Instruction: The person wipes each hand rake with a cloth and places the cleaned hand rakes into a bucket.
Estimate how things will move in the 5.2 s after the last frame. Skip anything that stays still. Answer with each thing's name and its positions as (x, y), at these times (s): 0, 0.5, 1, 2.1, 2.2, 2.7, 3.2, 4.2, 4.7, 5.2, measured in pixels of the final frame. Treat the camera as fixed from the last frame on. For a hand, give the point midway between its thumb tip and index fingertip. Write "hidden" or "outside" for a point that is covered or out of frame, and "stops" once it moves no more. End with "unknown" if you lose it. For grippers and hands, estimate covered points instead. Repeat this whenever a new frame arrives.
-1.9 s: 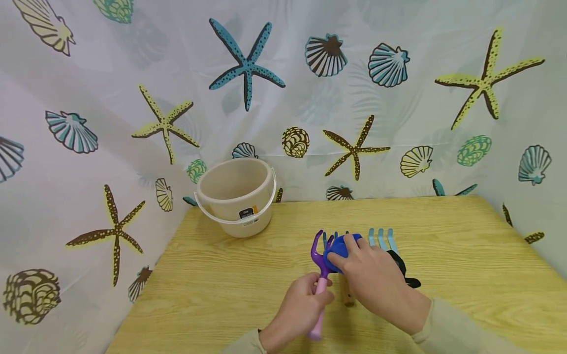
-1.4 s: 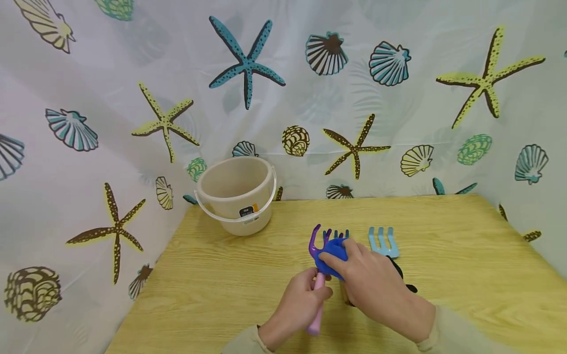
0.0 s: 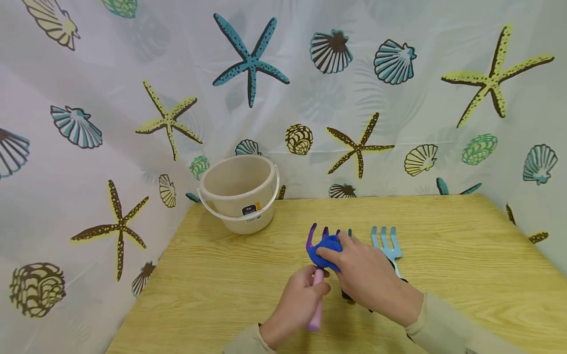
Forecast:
purple hand rake with pink handle: (319, 272) (320, 275) (324, 275) (322, 271) (322, 271) (328, 281) (323, 274) (323, 276) stops
blue and black cloth: (330, 251) (333, 255) (340, 252) (339, 246) (341, 247) (347, 241) (343, 253) (354, 246) (356, 245) (351, 245)
left hand: (331, 275) (331, 274) (335, 278) (334, 276) (333, 275) (337, 286) (334, 277) (334, 281) (335, 282) (338, 284)
right hand: (325, 256) (334, 263) (339, 266) (334, 265) (336, 264) (341, 253) (340, 262) (351, 255) (353, 253) (347, 253)

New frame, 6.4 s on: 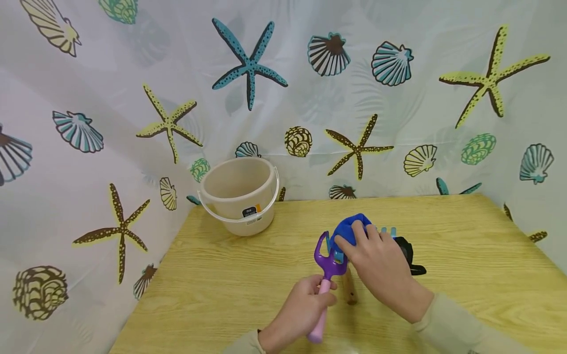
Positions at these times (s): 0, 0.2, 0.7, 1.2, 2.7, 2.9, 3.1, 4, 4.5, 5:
purple hand rake with pink handle: (326, 281) (326, 281) (328, 285) (329, 286) (317, 269) (316, 269) (317, 269) (317, 272) (316, 270) (321, 276)
blue and black cloth: (349, 231) (340, 238) (336, 240) (337, 235) (341, 244) (335, 251) (339, 247) (351, 225) (335, 245) (338, 231)
left hand: (337, 285) (338, 285) (338, 292) (339, 293) (328, 275) (328, 274) (328, 275) (328, 277) (328, 276) (331, 283)
right hand: (342, 244) (336, 251) (329, 255) (331, 249) (335, 258) (333, 264) (336, 258) (342, 239) (331, 256) (335, 243)

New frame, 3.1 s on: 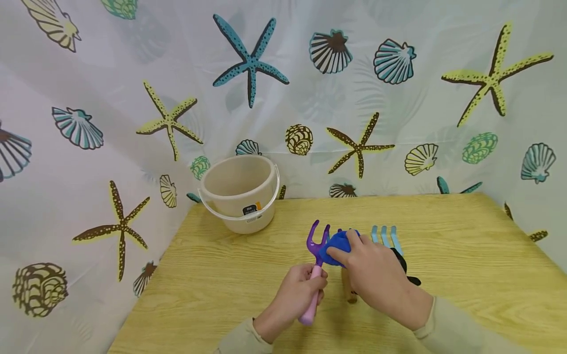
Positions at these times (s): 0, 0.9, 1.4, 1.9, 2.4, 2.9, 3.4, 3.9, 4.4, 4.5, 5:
purple hand rake with pink handle: (317, 267) (317, 270) (317, 268) (322, 274) (321, 274) (325, 277) (322, 273) (323, 273) (323, 271) (321, 271) (325, 274)
blue and black cloth: (339, 246) (352, 224) (335, 244) (338, 230) (338, 242) (330, 238) (338, 250) (353, 244) (359, 230) (359, 234) (343, 253)
right hand: (337, 257) (343, 238) (332, 254) (336, 242) (334, 252) (326, 252) (336, 262) (351, 251) (354, 242) (354, 246) (341, 265)

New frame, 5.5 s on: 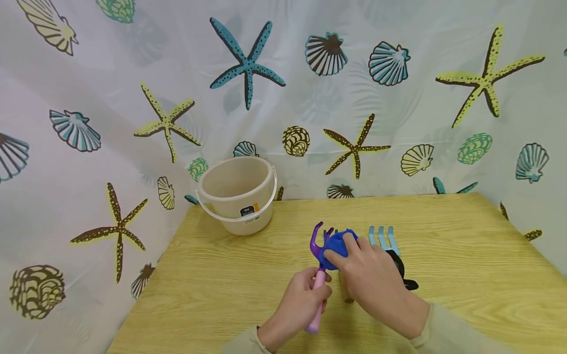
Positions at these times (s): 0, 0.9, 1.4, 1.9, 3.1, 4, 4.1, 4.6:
purple hand rake with pink handle: (321, 272) (315, 264) (313, 262) (312, 263) (323, 273) stops
blue and black cloth: (337, 247) (349, 239) (348, 234) (337, 247) (332, 237) (333, 225) (334, 224) (337, 230)
left hand: (332, 278) (323, 263) (323, 262) (318, 261) (330, 272) (326, 269) stops
right hand: (335, 257) (344, 247) (343, 242) (333, 254) (329, 243) (329, 228) (330, 225) (333, 224)

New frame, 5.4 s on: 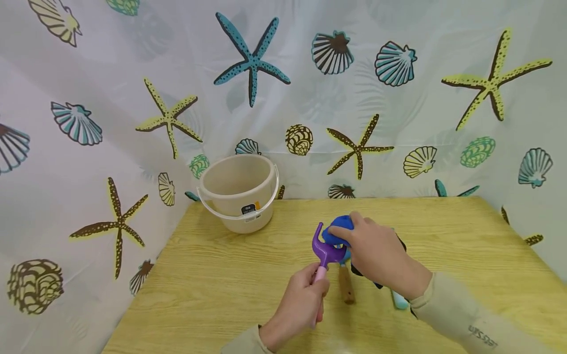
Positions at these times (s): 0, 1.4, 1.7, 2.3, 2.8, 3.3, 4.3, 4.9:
blue and black cloth: (341, 230) (338, 252) (342, 242) (341, 242) (327, 236) (328, 241) (342, 229) (340, 239)
left hand: (328, 265) (326, 267) (325, 266) (326, 269) (334, 283) (333, 278) (329, 274) (325, 267)
right hand: (337, 236) (333, 260) (337, 251) (335, 250) (323, 252) (326, 252) (337, 232) (337, 244)

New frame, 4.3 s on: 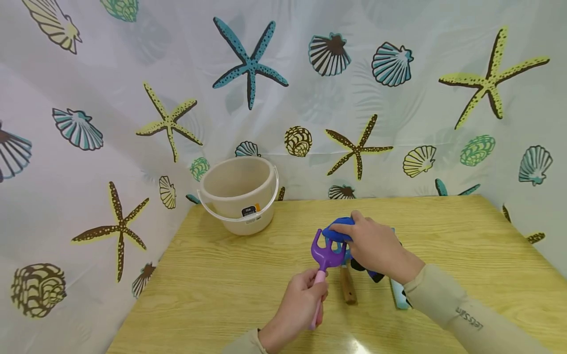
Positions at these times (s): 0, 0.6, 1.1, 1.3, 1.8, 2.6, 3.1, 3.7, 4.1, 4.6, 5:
purple hand rake with pink handle: (320, 274) (315, 269) (318, 272) (313, 267) (311, 266) (310, 264) (317, 270) (323, 274) stops
blue and black cloth: (341, 229) (339, 240) (349, 236) (344, 244) (340, 240) (331, 252) (327, 246) (328, 230) (321, 242) (321, 241) (323, 234)
left hand: (329, 274) (325, 267) (327, 271) (323, 265) (321, 263) (320, 261) (327, 275) (332, 275) (330, 278) (329, 280) (330, 274)
right hand: (337, 232) (337, 245) (340, 233) (336, 242) (332, 241) (325, 253) (325, 252) (325, 240) (321, 249) (320, 250) (320, 239)

